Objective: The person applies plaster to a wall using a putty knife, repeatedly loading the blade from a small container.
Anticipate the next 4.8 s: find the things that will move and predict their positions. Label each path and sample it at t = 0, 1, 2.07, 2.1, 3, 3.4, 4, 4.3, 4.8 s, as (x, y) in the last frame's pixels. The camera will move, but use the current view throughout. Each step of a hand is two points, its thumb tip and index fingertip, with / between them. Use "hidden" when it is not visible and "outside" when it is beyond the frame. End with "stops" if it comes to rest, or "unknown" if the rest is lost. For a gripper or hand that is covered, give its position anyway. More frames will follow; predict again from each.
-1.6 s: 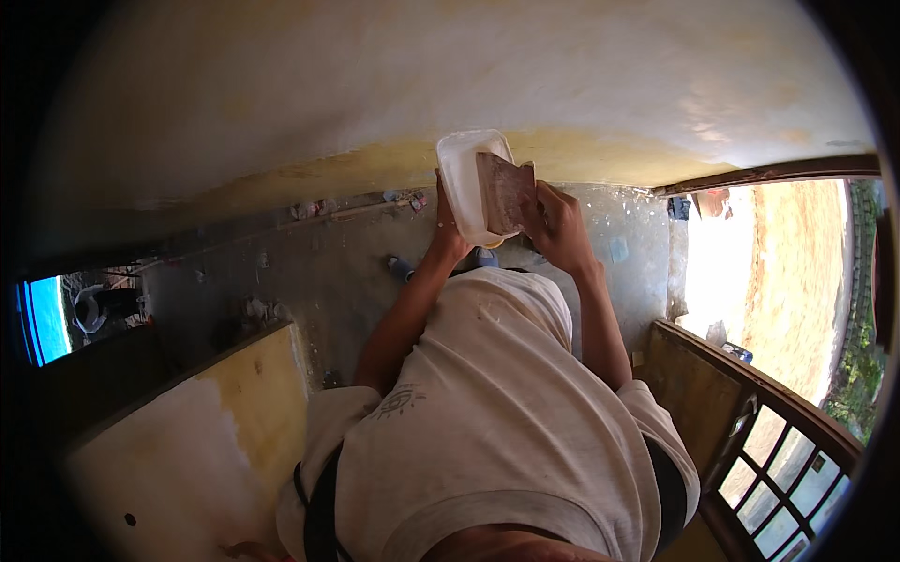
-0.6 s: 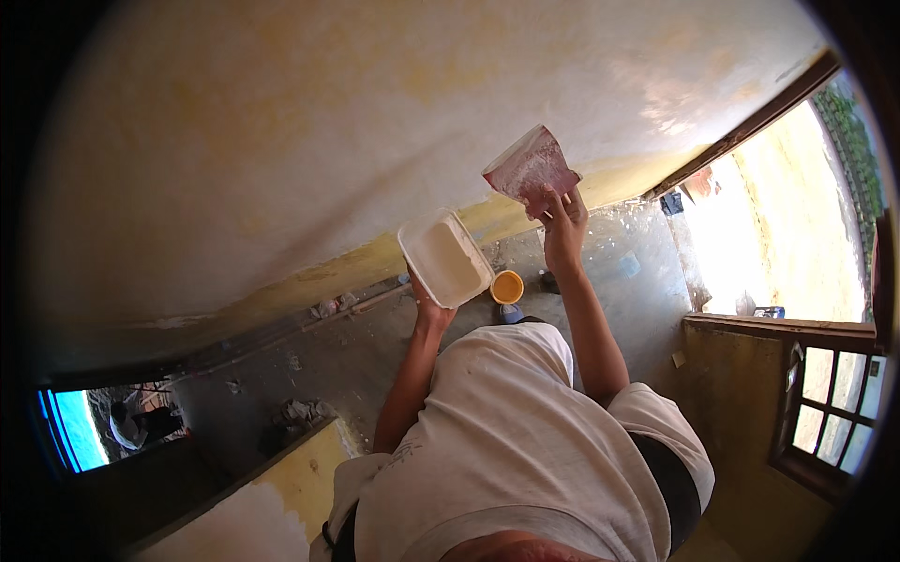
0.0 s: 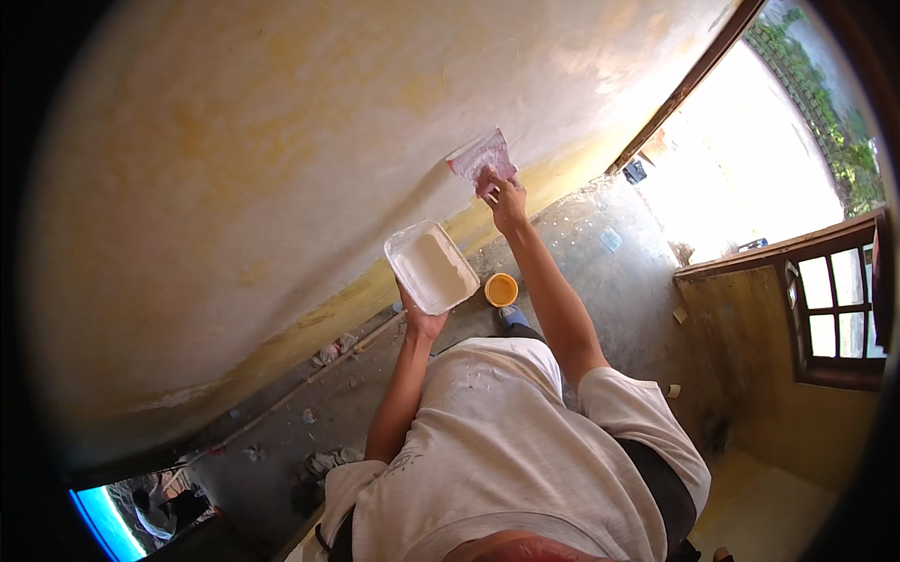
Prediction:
white plastic plaster container: (432, 267) (402, 275) (414, 278) (417, 277) (411, 264) (407, 263) (414, 261) stops
pink putty knife: (484, 160) (539, 121) (567, 140) (568, 139) (528, 83) (517, 69) (436, 134) (524, 151) (563, 102)
left hand: (400, 270)/(422, 252) (415, 288)/(403, 262) (394, 278)/(415, 263) (396, 278)/(416, 262) (390, 267)/(406, 250) (379, 266)/(395, 247) (379, 262)/(401, 243) (385, 263)/(405, 244) (392, 263)/(412, 246)
right hand: (489, 168)/(490, 166) (534, 139)/(536, 130) (575, 156)/(572, 151) (575, 154)/(572, 149) (523, 95)/(529, 90) (510, 87)/(519, 71) (449, 157)/(443, 133) (529, 165)/(528, 162) (568, 115)/(569, 109)

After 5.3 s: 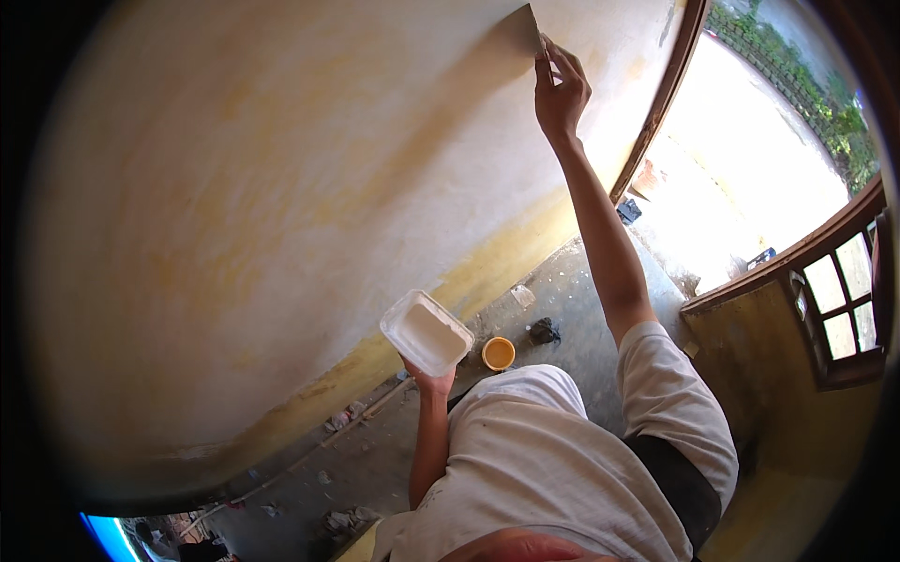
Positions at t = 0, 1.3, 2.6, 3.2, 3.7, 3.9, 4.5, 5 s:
white plastic plaster container: (427, 333) (417, 329) (405, 347) (543, 341) (578, 330) (585, 326) (585, 319) (594, 321)
pink putty knife: (539, 38) (488, 206) (523, 30) (596, 272) (620, 314) (621, 295) (610, 309) (636, 285)
left hand: (401, 342)/(415, 319) (385, 333)/(404, 310) (378, 365)/(386, 335) (513, 350)/(523, 318) (551, 340)/(562, 304) (556, 334)/(567, 300) (559, 325)/(573, 290) (575, 329)/(580, 299)
right hand: (541, 55)/(542, 39) (496, 222)/(493, 216) (556, 26)/(538, 25) (610, 278)/(613, 282) (625, 302)/(630, 301) (628, 297)/(628, 295) (618, 299)/(620, 298) (652, 288)/(642, 288)

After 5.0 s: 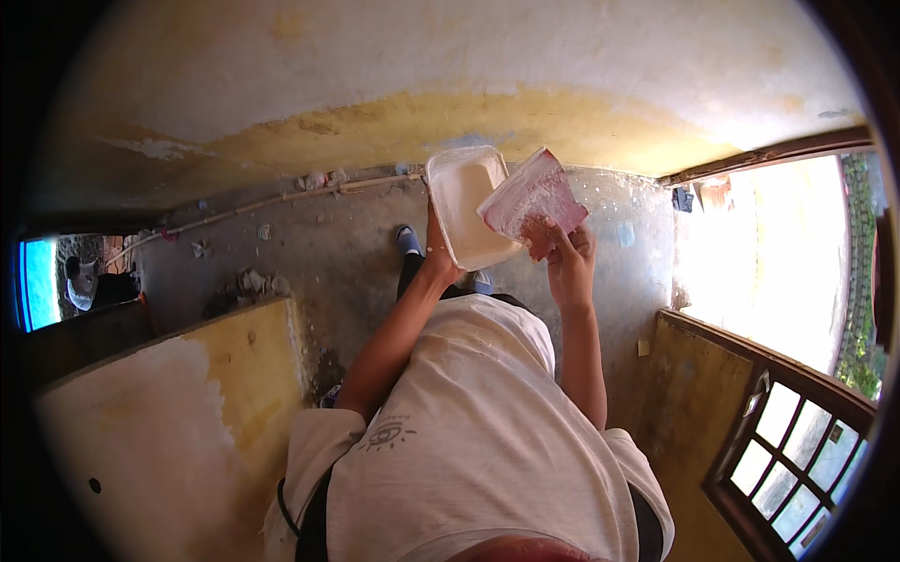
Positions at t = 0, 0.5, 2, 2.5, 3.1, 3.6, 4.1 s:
white plastic plaster container: (471, 207) (428, 196) (381, 104) (399, 102) (417, 115) (406, 122) (400, 117)
pink putty knife: (534, 204) (501, 184) hidden hidden hidden hidden hidden
left hand: (439, 194)/(477, 179) (399, 187)/(432, 172) (354, 97)/(386, 91) (370, 98)/(398, 89) (386, 108)/(417, 98) (375, 114)/(408, 105) (371, 106)/(402, 101)
right hand: (551, 221)/(543, 214) (517, 197)/(509, 182) unknown

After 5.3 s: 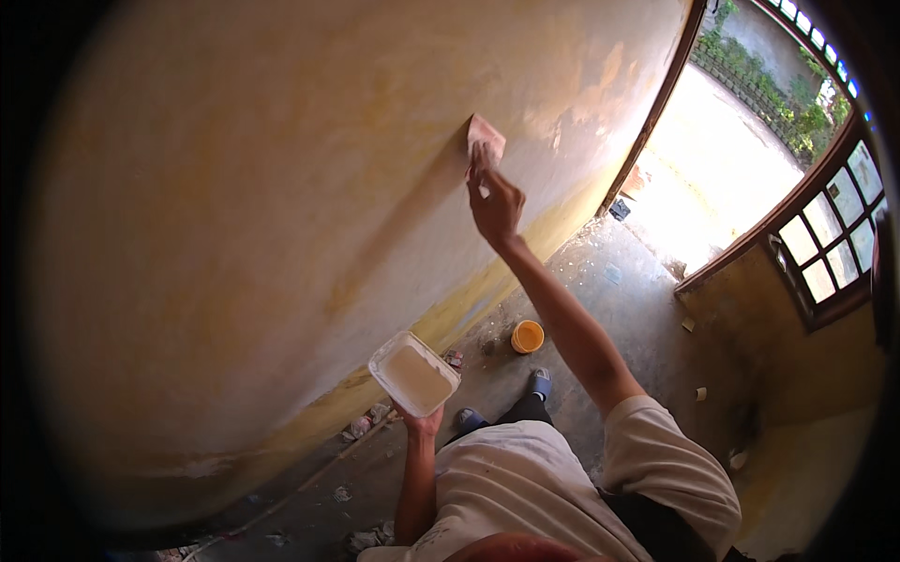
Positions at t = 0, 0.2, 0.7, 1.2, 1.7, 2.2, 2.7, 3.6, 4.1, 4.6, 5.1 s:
white plastic plaster container: (413, 374) (417, 372) (438, 349) (479, 308) (499, 303) (500, 302) (501, 299) (503, 293) (503, 291) (501, 299) (510, 286)
pink putty knife: (484, 145) (438, 254) (531, 256) (610, 128) (620, 49) (511, 148) (640, 53) (619, 60) (508, 163) (617, 70) (515, 144)
left hand: (391, 383)/(406, 362) (394, 381)/(410, 360) (414, 354)/(432, 335) (455, 314)/(469, 295) (480, 308)/(491, 289) (478, 305)/(491, 289) (480, 304)/(493, 286) (482, 300)/(492, 280) (482, 295)/(494, 278) (481, 308)/(490, 289) (488, 291)/(498, 274)
right hand: (472, 174)/(475, 143) (434, 279)/(431, 255) (535, 270)/(534, 263) (621, 136)/(618, 130) (616, 54)/(619, 40) (511, 180)/(511, 149) (641, 54)/(641, 52) (619, 68)/(620, 59) (518, 183)/(518, 157) (616, 75)/(617, 68) (526, 166)/(527, 139)

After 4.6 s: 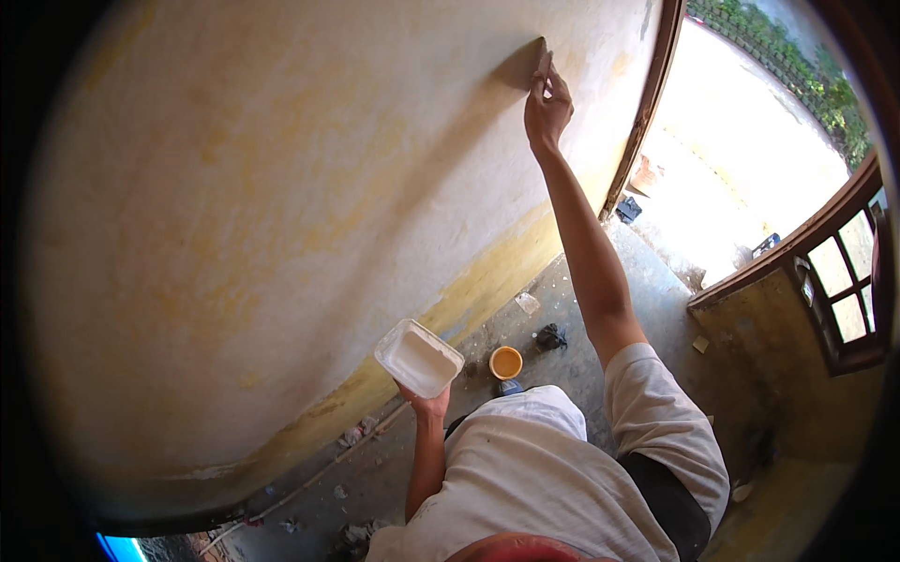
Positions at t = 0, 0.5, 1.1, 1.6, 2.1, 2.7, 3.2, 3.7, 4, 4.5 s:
white plastic plaster container: (419, 358) (427, 345) (423, 347) (407, 362) (383, 384) (350, 400) (345, 411) (341, 411) (340, 415) (329, 433)
pink putty knife: (543, 66) (365, 223) (544, 74) (441, 118) (395, 289) (279, 266) (375, 250) (301, 235) (288, 310) (220, 274)
left hand: (394, 369)/(409, 346) (400, 353)/(416, 332) (397, 356)/(412, 335) (380, 370)/(396, 349) (356, 386)/(373, 368) (325, 406)/(339, 386) (320, 417)/(333, 397) (319, 416)/(331, 397) (318, 419)/(329, 401) (310, 438)/(319, 419)
right hand: (540, 74)/(545, 63) (390, 242)/(373, 218) (545, 81)/(546, 77) (439, 141)/(444, 114) (403, 304)/(401, 285) (289, 294)/(272, 274) (379, 265)/(376, 244) (313, 262)/(299, 241) (312, 323)/(289, 312) (248, 296)/(218, 286)

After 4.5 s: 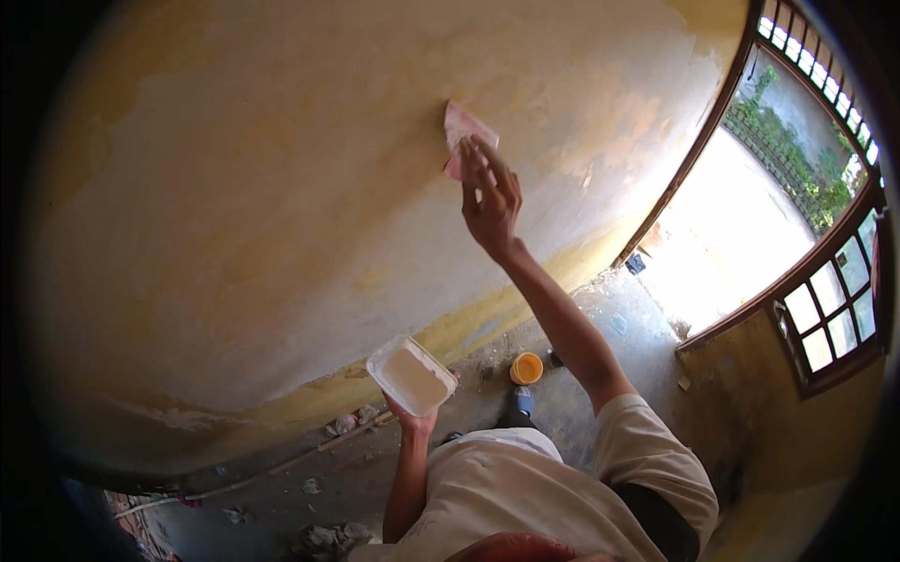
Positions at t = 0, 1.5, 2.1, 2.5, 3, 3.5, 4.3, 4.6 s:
white plastic plaster container: (412, 375) (419, 380) (409, 394) (413, 388) (416, 380) (361, 396) stops
pink putty knife: (467, 136) (504, 55) (494, 296) (583, 155) (524, 286) (447, 250) (543, 245) (507, 253)
left hand: (385, 379)/(403, 358) (392, 388)/(407, 366) (383, 402)/(399, 382) (389, 395)/(406, 376) (394, 380)/(413, 366) (333, 395)/(353, 380) stops
right hand: (472, 171)/(466, 143) (507, 96)/(500, 70) (504, 309)/(498, 293) (578, 174)/(586, 159) (526, 299)/(525, 284) (428, 268)/(445, 253) (544, 252)/(546, 247) (501, 264)/(513, 253)

